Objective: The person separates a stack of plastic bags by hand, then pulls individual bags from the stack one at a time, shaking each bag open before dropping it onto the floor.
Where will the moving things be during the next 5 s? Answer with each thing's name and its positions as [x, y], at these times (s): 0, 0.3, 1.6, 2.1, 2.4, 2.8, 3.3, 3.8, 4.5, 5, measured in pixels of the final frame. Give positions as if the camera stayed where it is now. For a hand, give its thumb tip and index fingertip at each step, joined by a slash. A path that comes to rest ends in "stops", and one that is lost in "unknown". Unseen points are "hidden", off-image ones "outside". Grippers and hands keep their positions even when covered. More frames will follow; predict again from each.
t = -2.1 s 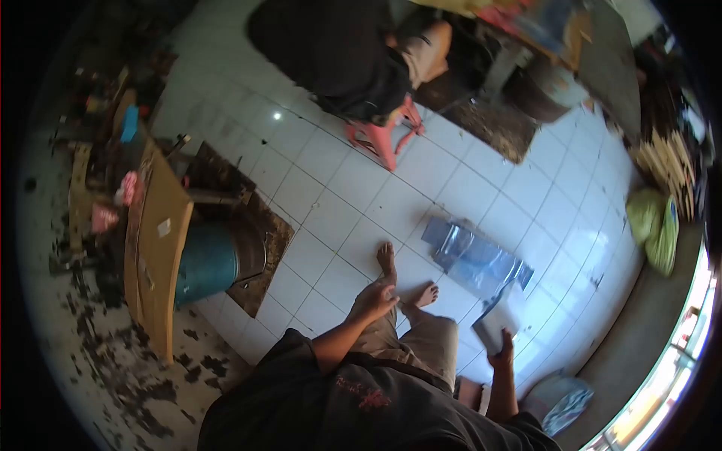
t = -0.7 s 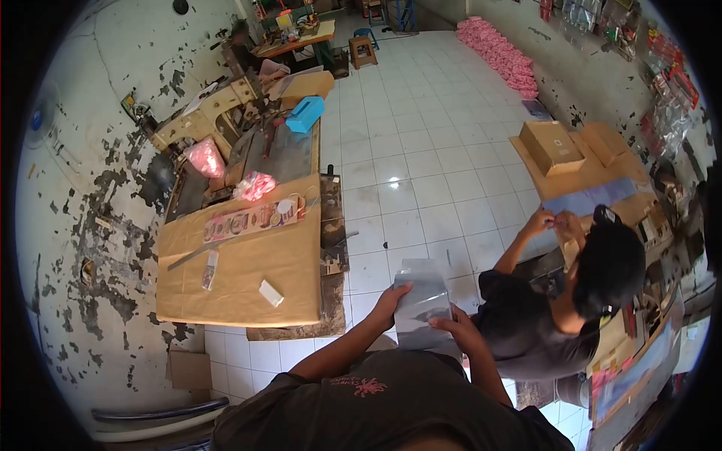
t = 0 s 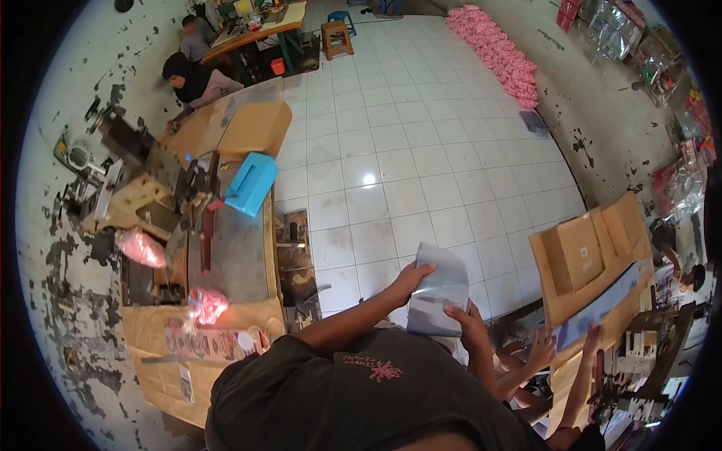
stack of clear bluish plastic bags: [439, 291] [429, 212] [365, 47] [352, 41] [341, 31] [339, 61] [343, 84] [344, 87] [343, 82] [341, 64]
left hand: [433, 261]/[437, 262] [424, 186]/[428, 193] [358, 45]/[360, 50] [344, 41]/[345, 45] [334, 27]/[335, 30] [338, 61]/[335, 63] [340, 87]/[340, 90] [343, 94]/[341, 98] [341, 90]/[340, 93] [329, 70]/[336, 73]
right hand: [450, 305]/[448, 293] [441, 218]/[438, 214] [369, 40]/[370, 49] [354, 32]/[355, 39] [344, 27]/[344, 32] [345, 66]/[345, 69] [347, 90]/[352, 94] [349, 93]/[355, 93] [345, 83]/[345, 88] [339, 53]/[340, 57]

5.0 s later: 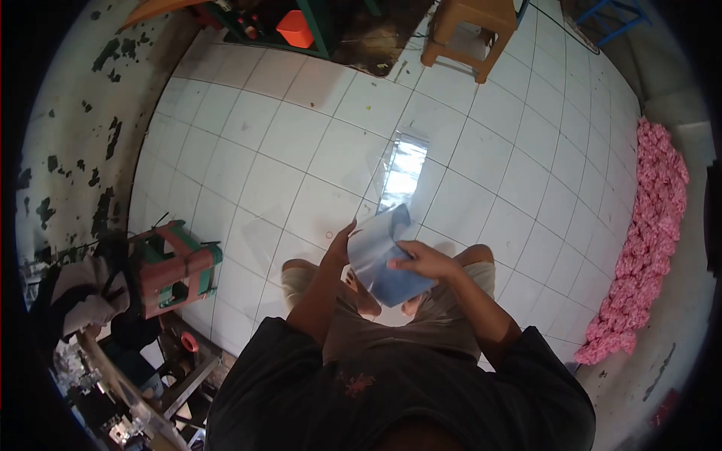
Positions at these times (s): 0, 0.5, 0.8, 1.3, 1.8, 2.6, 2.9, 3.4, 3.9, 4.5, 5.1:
stack of clear bluish plastic bags: [384, 257] [312, 375] [174, 392] hidden hidden hidden hidden hidden hidden hidden hidden
left hand: [354, 214]/[371, 223] [269, 277]/[311, 269] [83, 238]/[135, 200] unknown
right hand: [391, 258]/[391, 251] outside outside [320, 269]/[293, 299] unknown

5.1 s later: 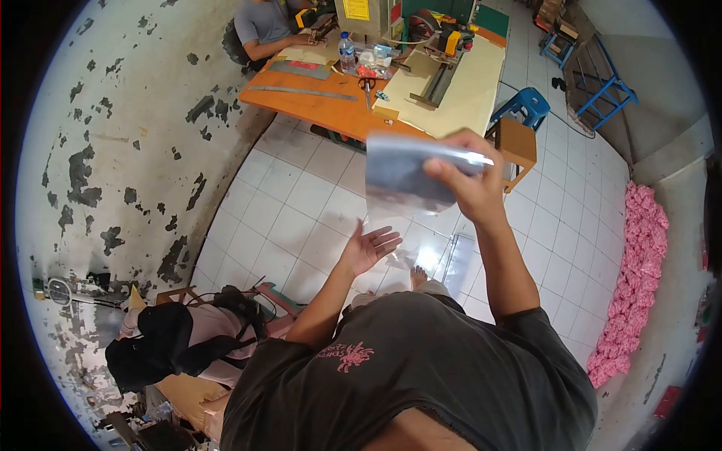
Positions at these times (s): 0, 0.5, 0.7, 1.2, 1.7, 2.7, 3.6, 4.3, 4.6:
stack of clear bluish plastic bags: [415, 171] [408, 250] [410, 212] [394, 100] [436, 246] [405, 256] [423, 200] [399, 192] [416, 126]
left hand: [365, 218]/[392, 230] [386, 182]/[394, 183] [375, 138]/[380, 134] [372, 115]/[352, 84] [412, 275]/[408, 235] [373, 183]/[391, 194] [403, 235]/[405, 209] [373, 308]/[394, 291] [281, 206]/[309, 201]
right hand: [427, 163]/[436, 152] [435, 316]/[425, 295] [446, 304]/[444, 287] [508, 185]/[486, 173] [429, 180]/[404, 182] [446, 291]/[436, 268] [462, 184]/[418, 170] [419, 128]/[418, 115] [424, 167]/[435, 124]

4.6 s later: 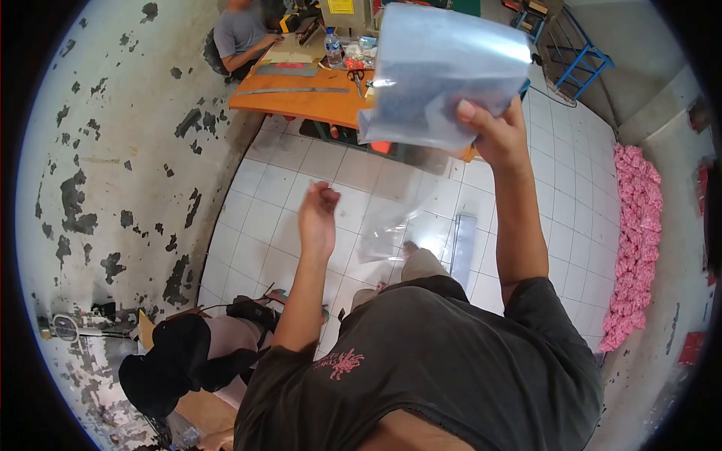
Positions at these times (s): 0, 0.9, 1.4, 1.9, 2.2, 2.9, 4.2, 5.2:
stack of clear bluish plastic bags: [442, 81] [409, 87] [447, 182] [414, 133] [422, 102] [411, 176] [428, 89] [405, 115]
left hand: [300, 189]/[327, 182] [403, 90]/[392, 83] [451, 200]/[451, 189] [413, 225]/[430, 212] [323, 167]/[341, 168] [379, 117]/[388, 122] [397, 230]/[414, 188] [394, 65]/[393, 61]
right hand: [458, 112]/[455, 80] [536, 164]/[502, 173] [426, 135]/[409, 143] [427, 74]/[421, 77] [461, 111]/[459, 91] [463, 219]/[448, 194] [446, 49]/[443, 48] [514, 182]/[489, 179]

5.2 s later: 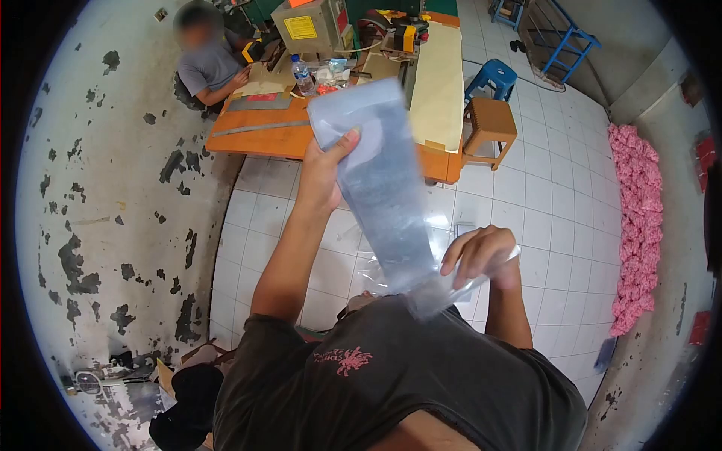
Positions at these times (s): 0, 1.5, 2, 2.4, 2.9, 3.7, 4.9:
stack of clear bluish plastic bags: [378, 186] [392, 249] [409, 157] [405, 247] [388, 130] [384, 153] [413, 184]
left hand: [357, 128]/[358, 116] [354, 176]/[372, 179] [396, 187]/[395, 166] [390, 301]/[393, 295] [316, 251]/[324, 221] [374, 133]/[373, 124] [301, 203]/[341, 194]
right hand: [500, 279]/[473, 270] [428, 289]/[423, 255] [489, 188]/[465, 181] [414, 164]/[392, 169] [414, 155]/[411, 119] [487, 252]/[455, 250] [436, 247]/[436, 190]

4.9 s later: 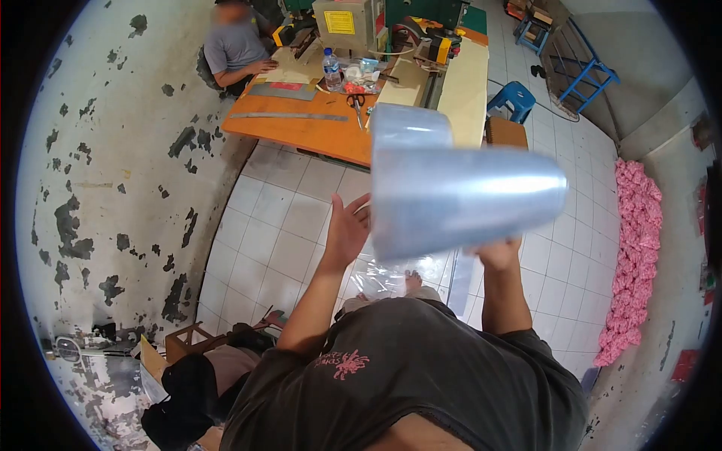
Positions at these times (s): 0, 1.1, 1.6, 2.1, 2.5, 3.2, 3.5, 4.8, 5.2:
stack of clear bluish plastic bags: [451, 192] [454, 240] [415, 183] [412, 230] [419, 215] [455, 237] [419, 209] [419, 139] [445, 243]
left hand: [332, 195]/[369, 192] [408, 266]/[410, 261] [384, 283]/[388, 249] [336, 163]/[388, 170] [402, 157]/[410, 156] [416, 275]/[418, 266] [399, 278]/[406, 263] [405, 149]/[397, 129] [405, 283]/[404, 275]
right hand: [467, 253]/[471, 200] [456, 180]/[435, 174] [442, 128]/[430, 125] [438, 267]/[437, 228] [453, 287]/[454, 267] [470, 176]/[435, 172] [430, 156]/[420, 150] [548, 232]/[508, 215] [471, 160]/[431, 162]

